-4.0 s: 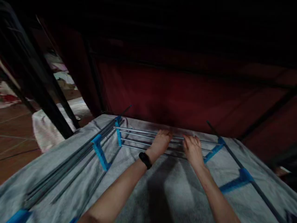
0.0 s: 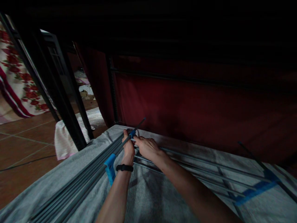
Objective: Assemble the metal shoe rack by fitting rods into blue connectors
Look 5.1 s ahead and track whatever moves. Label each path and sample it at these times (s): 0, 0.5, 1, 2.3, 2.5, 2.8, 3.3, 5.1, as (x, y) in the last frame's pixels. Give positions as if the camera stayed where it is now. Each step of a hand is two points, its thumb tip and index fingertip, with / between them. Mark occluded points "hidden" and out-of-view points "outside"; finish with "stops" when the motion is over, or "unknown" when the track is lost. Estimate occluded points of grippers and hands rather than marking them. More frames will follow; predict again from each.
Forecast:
rack side frame with blue connectors: (110, 171) (110, 171) hidden (112, 173) (110, 174) (112, 179) stops
right hand: (137, 143)/(133, 141) (137, 143)/(133, 140) (138, 143)/(133, 139) (138, 143)/(135, 141) (136, 144)/(135, 139) (147, 166)/(140, 160) (171, 184)/(164, 173) (168, 179)/(163, 175)

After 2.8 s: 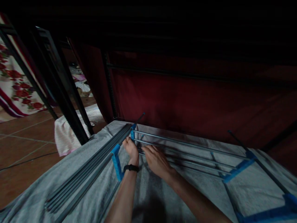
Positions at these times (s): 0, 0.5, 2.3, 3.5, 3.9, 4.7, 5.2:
silver metal rod: (183, 142) (183, 142) (183, 142) (178, 186) (183, 191) (177, 197) (187, 218)
silver metal rod: (179, 159) (179, 159) (182, 158) (186, 160) stops
left hand: (127, 139)/(130, 137) (135, 156)/(132, 150) (134, 157)/(135, 156) (143, 170)/(143, 162) (144, 177)/(148, 172) (148, 200)/(151, 193) (163, 199)/(165, 196)
right hand: (147, 154)/(140, 149) (168, 169)/(162, 161) (166, 165)/(161, 162) (164, 190)/(161, 176) (174, 197)/(169, 188) (177, 197)/(171, 193) (167, 218)/(165, 209)

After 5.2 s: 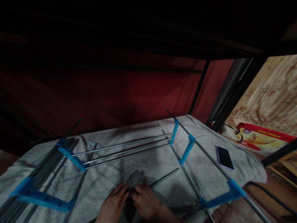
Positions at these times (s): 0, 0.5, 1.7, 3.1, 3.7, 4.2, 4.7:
rack side frame with blue connectors: (44, 199) (44, 199) (44, 199) (44, 199) (44, 199) (42, 203) (39, 207)
silver metal rod: (132, 195) (130, 203) stops
left hand: (125, 193)/(129, 188) (130, 166)/(133, 160) (152, 139)/(155, 137) (152, 139)/(154, 136) (105, 170)/(108, 168) unknown
right hand: (133, 204)/(131, 199) (170, 151)/(169, 146) (172, 134)/(171, 133) (170, 134)/(170, 133) (161, 154)/(159, 148) (140, 154)/(134, 150) (131, 153)/(127, 153)

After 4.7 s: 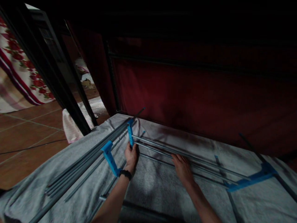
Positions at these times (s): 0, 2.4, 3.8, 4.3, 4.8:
silver metal rod: (179, 157) (182, 160) (186, 164) stops
left hand: (135, 144)/(134, 142) (138, 142)/(138, 143) (134, 153)/(135, 153) stops
right hand: (174, 160)/(170, 156) (177, 161)/(171, 158) (220, 189)/(220, 181) (218, 185)/(217, 180) (204, 182)/(200, 174)

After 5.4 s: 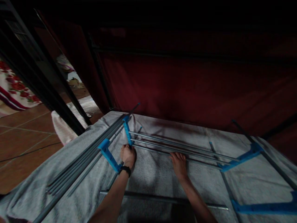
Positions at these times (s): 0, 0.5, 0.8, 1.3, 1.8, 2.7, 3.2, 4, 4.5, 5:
rack side frame with blue connectors: (110, 157) (109, 157) (108, 158) (109, 157) (108, 157) (108, 154) (114, 153) (129, 149) stops
rack side frame with blue connectors: (265, 209) (265, 209) (265, 209) (265, 209) (265, 209) (292, 211) (294, 215) outside outside outside
silver metal rod: (179, 144) (179, 144) (179, 144) (179, 144) (179, 144) (179, 144) (179, 144) (182, 143) (173, 141) (171, 141)
right hand: (171, 157)/(169, 155) (171, 157)/(169, 155) (172, 157)/(169, 155) (172, 158)/(169, 156) (171, 157)/(168, 155) (226, 168)/(231, 161) (222, 167)/(226, 163) (239, 164)/(244, 154) (238, 164)/(241, 153) (236, 163)/(238, 152)

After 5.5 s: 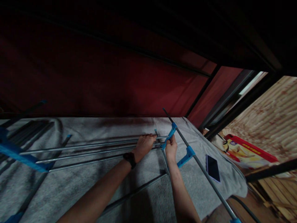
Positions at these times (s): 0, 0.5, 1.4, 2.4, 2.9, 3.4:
rack side frame with blue connectors: (6, 186) (6, 186) (6, 186) outside outside outside
left hand: (154, 140)/(156, 139) (154, 141)/(156, 139) (101, 164)/(105, 159) (47, 176)/(46, 177) (43, 181)/(45, 181) (46, 182)/(45, 181)
right hand: (168, 141)/(168, 132) (167, 141)/(169, 133) (163, 149)/(166, 144) (161, 152)/(161, 151) unknown

